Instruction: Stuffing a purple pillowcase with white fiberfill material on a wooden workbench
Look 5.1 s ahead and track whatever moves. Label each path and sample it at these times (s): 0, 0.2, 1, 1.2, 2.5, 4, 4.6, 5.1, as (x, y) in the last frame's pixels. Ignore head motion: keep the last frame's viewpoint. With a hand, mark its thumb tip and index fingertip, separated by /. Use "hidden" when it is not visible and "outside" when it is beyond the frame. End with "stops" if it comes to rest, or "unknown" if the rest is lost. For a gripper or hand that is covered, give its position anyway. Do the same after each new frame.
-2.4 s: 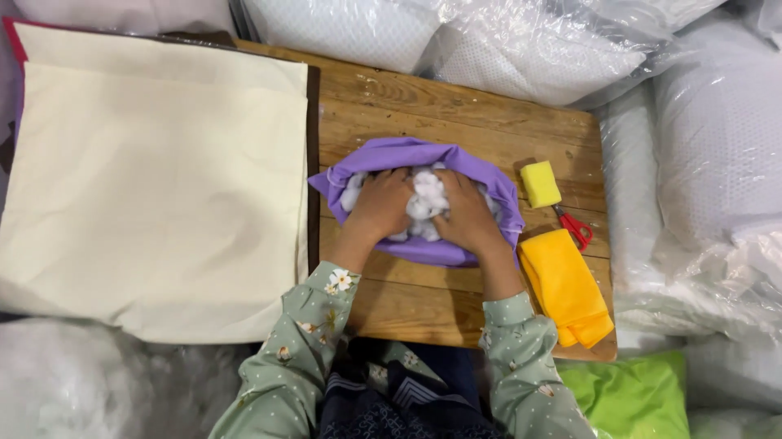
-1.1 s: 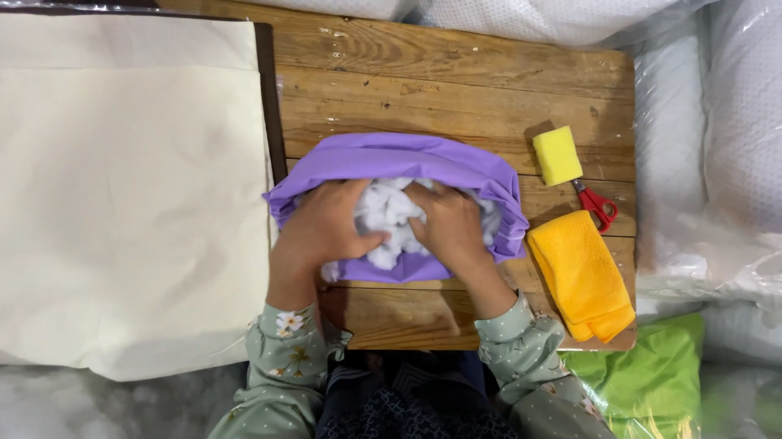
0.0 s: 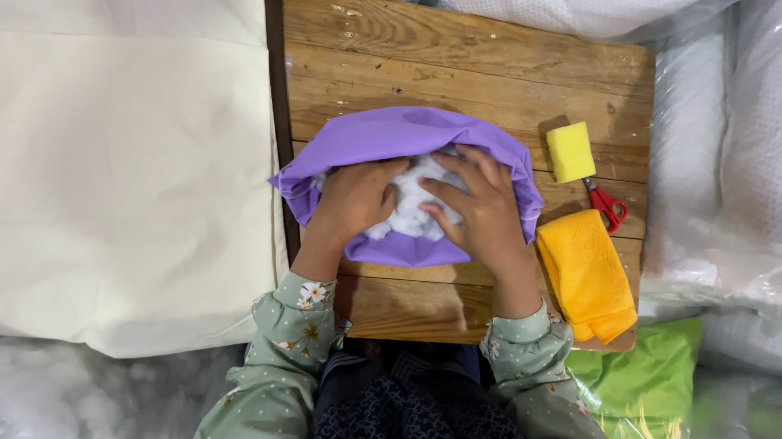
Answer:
purple pillowcase: (409, 185) (411, 185) (412, 184) (412, 179) (412, 182) (409, 182) (411, 180) (433, 180)
white fiberfill stuffing: (413, 198) (409, 200) (427, 194) (424, 184) (416, 193) (421, 189) (416, 194) (433, 190)
left hand: (390, 192)/(407, 165) (388, 196)/(390, 171) (420, 187)/(400, 155) (414, 165)/(390, 120) (422, 191)/(426, 166) (417, 182)/(416, 164) (413, 184)/(426, 165) (396, 200)/(416, 155)
right hand: (422, 204)/(422, 185) (431, 218)/(425, 168) (450, 191)/(460, 148) (450, 180)/(475, 118) (434, 201)/(428, 185) (433, 219)/(428, 199) (435, 207)/(436, 169) (423, 200)/(426, 183)

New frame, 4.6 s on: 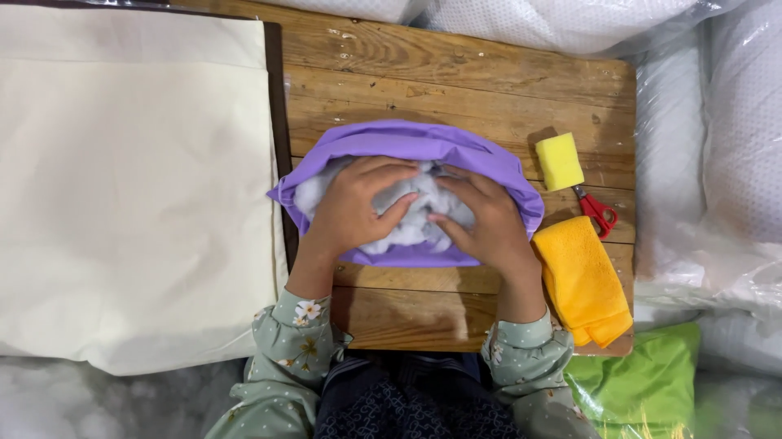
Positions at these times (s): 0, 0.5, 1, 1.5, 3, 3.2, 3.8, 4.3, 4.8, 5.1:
purple pillowcase: (408, 191) (425, 191) (418, 195) (405, 176) (399, 193) (421, 250) (415, 272) outside stops
white fiberfill stuffing: (413, 205) (426, 201) (415, 218) (408, 190) (397, 204) (418, 248) (426, 278) (378, 436) stops
left hand: (410, 195)/(421, 177) (394, 212)/(412, 168) (400, 199)/(377, 196) (392, 208)/(393, 180) (316, 175)/(335, 145) (312, 213)/(339, 179) (332, 230)/(338, 181) outside outside unknown
right hand: (431, 217)/(432, 181) (420, 211)/(422, 194) (433, 241)/(456, 188) (448, 201)/(433, 183) (448, 267)/(446, 178) (478, 289)/(484, 201) (492, 311)/(480, 241) outside unknown

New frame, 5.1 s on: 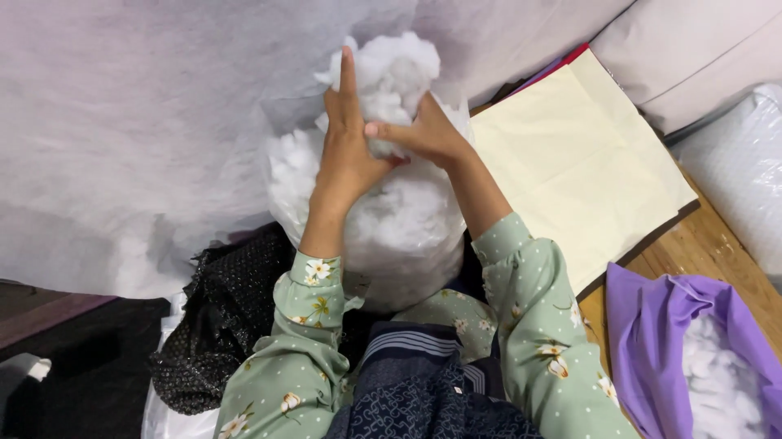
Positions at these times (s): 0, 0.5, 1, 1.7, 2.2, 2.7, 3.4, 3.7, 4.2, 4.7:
purple pillowcase: (694, 356) (694, 356) (694, 356) (662, 359) (653, 349) (653, 346) (663, 347) (666, 344) (655, 354) (681, 348)
white fiberfill stuffing: (721, 380) (721, 380) (717, 376) (714, 371) (705, 349) (701, 353) (723, 355) (733, 360) (699, 359) (744, 360)
clump of white fiberfill: (385, 85) (633, 122) outside (736, 378) hidden hidden hidden hidden hidden hidden
left hand: (407, 162)/(338, 53) (599, 144)/(652, 139) outside (677, 354)/(707, 357) (687, 347)/(705, 356) (704, 321)/(720, 331) (709, 348)/(746, 339) (702, 354)/(769, 340) (694, 343)/(710, 330) (712, 355)/(773, 348)
right hand: (365, 126)/(368, 89) (483, 160)/(510, 104) outside (697, 381)/(738, 389) (704, 366)/(727, 350) (715, 426)/(725, 404) (733, 372)/(753, 360) (756, 391)/outside (727, 396)/(748, 404) (761, 373)/outside

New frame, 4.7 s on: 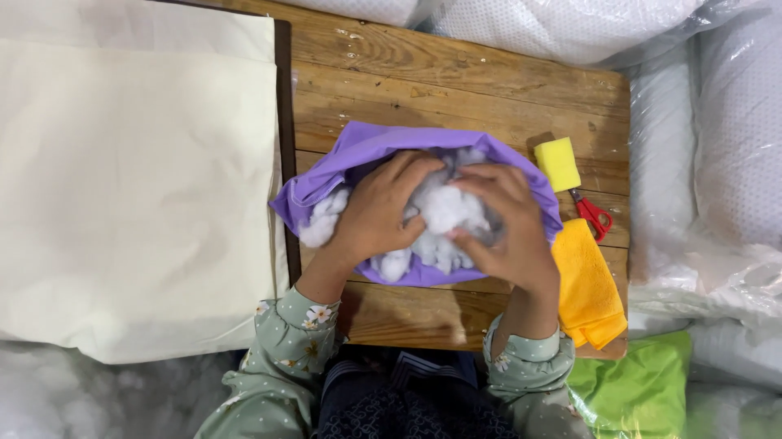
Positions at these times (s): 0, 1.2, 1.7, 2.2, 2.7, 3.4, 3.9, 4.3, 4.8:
purple pillowcase: (415, 201) (414, 182) (424, 181) (424, 184) (417, 185) (442, 211) (414, 206) (409, 179) (452, 231)
white fiberfill stuffing: (430, 217) (415, 178) (431, 178) (442, 186) (431, 190) (451, 234) (428, 221) (425, 175) (445, 234)
left hand: (419, 219)/(443, 165) (373, 247)/(400, 219) (333, 203)/(314, 199) (311, 247)/(333, 231) (336, 222)/(328, 205) (260, 220)/(279, 239) (281, 212)/(283, 174) (292, 179)/(275, 158) (228, 238)/(274, 238)
right hand: (442, 232)/(449, 184) (432, 192)/(446, 158) (382, 246)/(378, 204) (390, 233)/(368, 214) (557, 159)/(547, 165) (620, 184)/(618, 197) (560, 180)/(568, 186) (547, 161)/(549, 154) (677, 240)/(630, 226)

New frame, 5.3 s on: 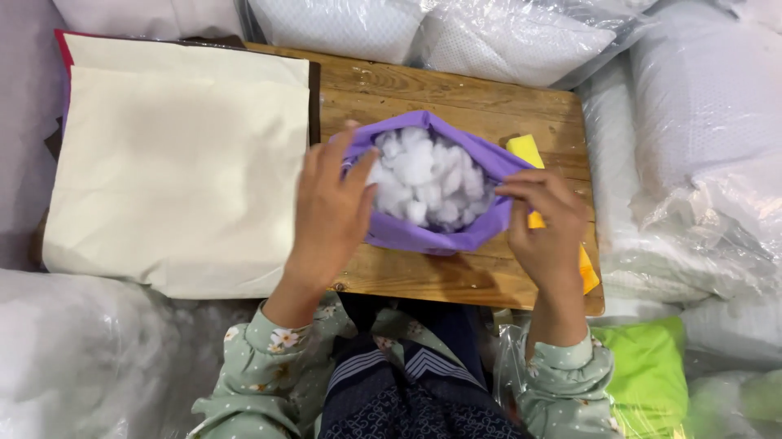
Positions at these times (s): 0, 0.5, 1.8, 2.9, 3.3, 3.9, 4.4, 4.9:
purple pillowcase: (430, 183) (425, 194) (420, 205) (414, 185) (412, 173) (421, 188) (406, 197) (406, 197)
white fiberfill stuffing: (428, 178) (420, 195) (418, 214) (416, 182) (407, 157) (432, 191) (413, 185) (413, 185)
left hand: (371, 179)/(373, 151) (395, 214)/(390, 196) (394, 213)/(398, 199) (372, 183)/(383, 158) (414, 216)/(445, 170) (406, 201)/(420, 171) (393, 221)/(403, 207) (68, 403)/(24, 387)
right hand: (520, 192)/(493, 192) (438, 215)/(447, 203) (465, 196)/(459, 192) (444, 205)/(440, 161) (428, 220)/(424, 214) (471, 209)/(466, 193) (454, 211)/(441, 200) (198, 351)/(176, 353)

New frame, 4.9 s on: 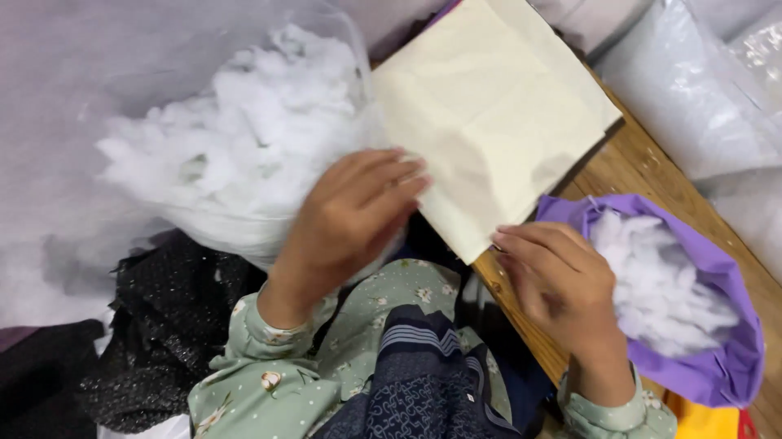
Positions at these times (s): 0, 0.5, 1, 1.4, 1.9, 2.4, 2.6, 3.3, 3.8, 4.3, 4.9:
purple pillowcase: (660, 296) (660, 296) (660, 296) (660, 296) (660, 296) (660, 296) (660, 296) (632, 264) (641, 264) (686, 244) (641, 263)
white fiberfill stuffing: (660, 283) (660, 283) (660, 283) (660, 283) (660, 283) (649, 273) (644, 269) (632, 258) (644, 260) (708, 241) (650, 261)
clump of white fiberfill: hidden (285, 152) (296, 153) (210, 23) (461, 74) outside outside (637, 256) (640, 261) (701, 242) (648, 267)
left hand: (416, 206)/(428, 178) (291, 221)/(246, 105) (279, 189)/(278, 114) (174, 93)/outside (365, 41)/outside (766, 267)/outside (742, 314)/outside (621, 265)/(627, 257) (614, 249)/(615, 248) (650, 226)/(691, 211) (618, 276)/(682, 271)
right hand: (501, 252)/(495, 241) (314, 195)/(270, 97) (334, 172)/(301, 136) (248, 68)/(231, 8) (429, 103)/outside outside (766, 326)/outside (647, 285)/(656, 269) (664, 309)/(673, 294) (700, 298)/outside (656, 293)/(667, 270)

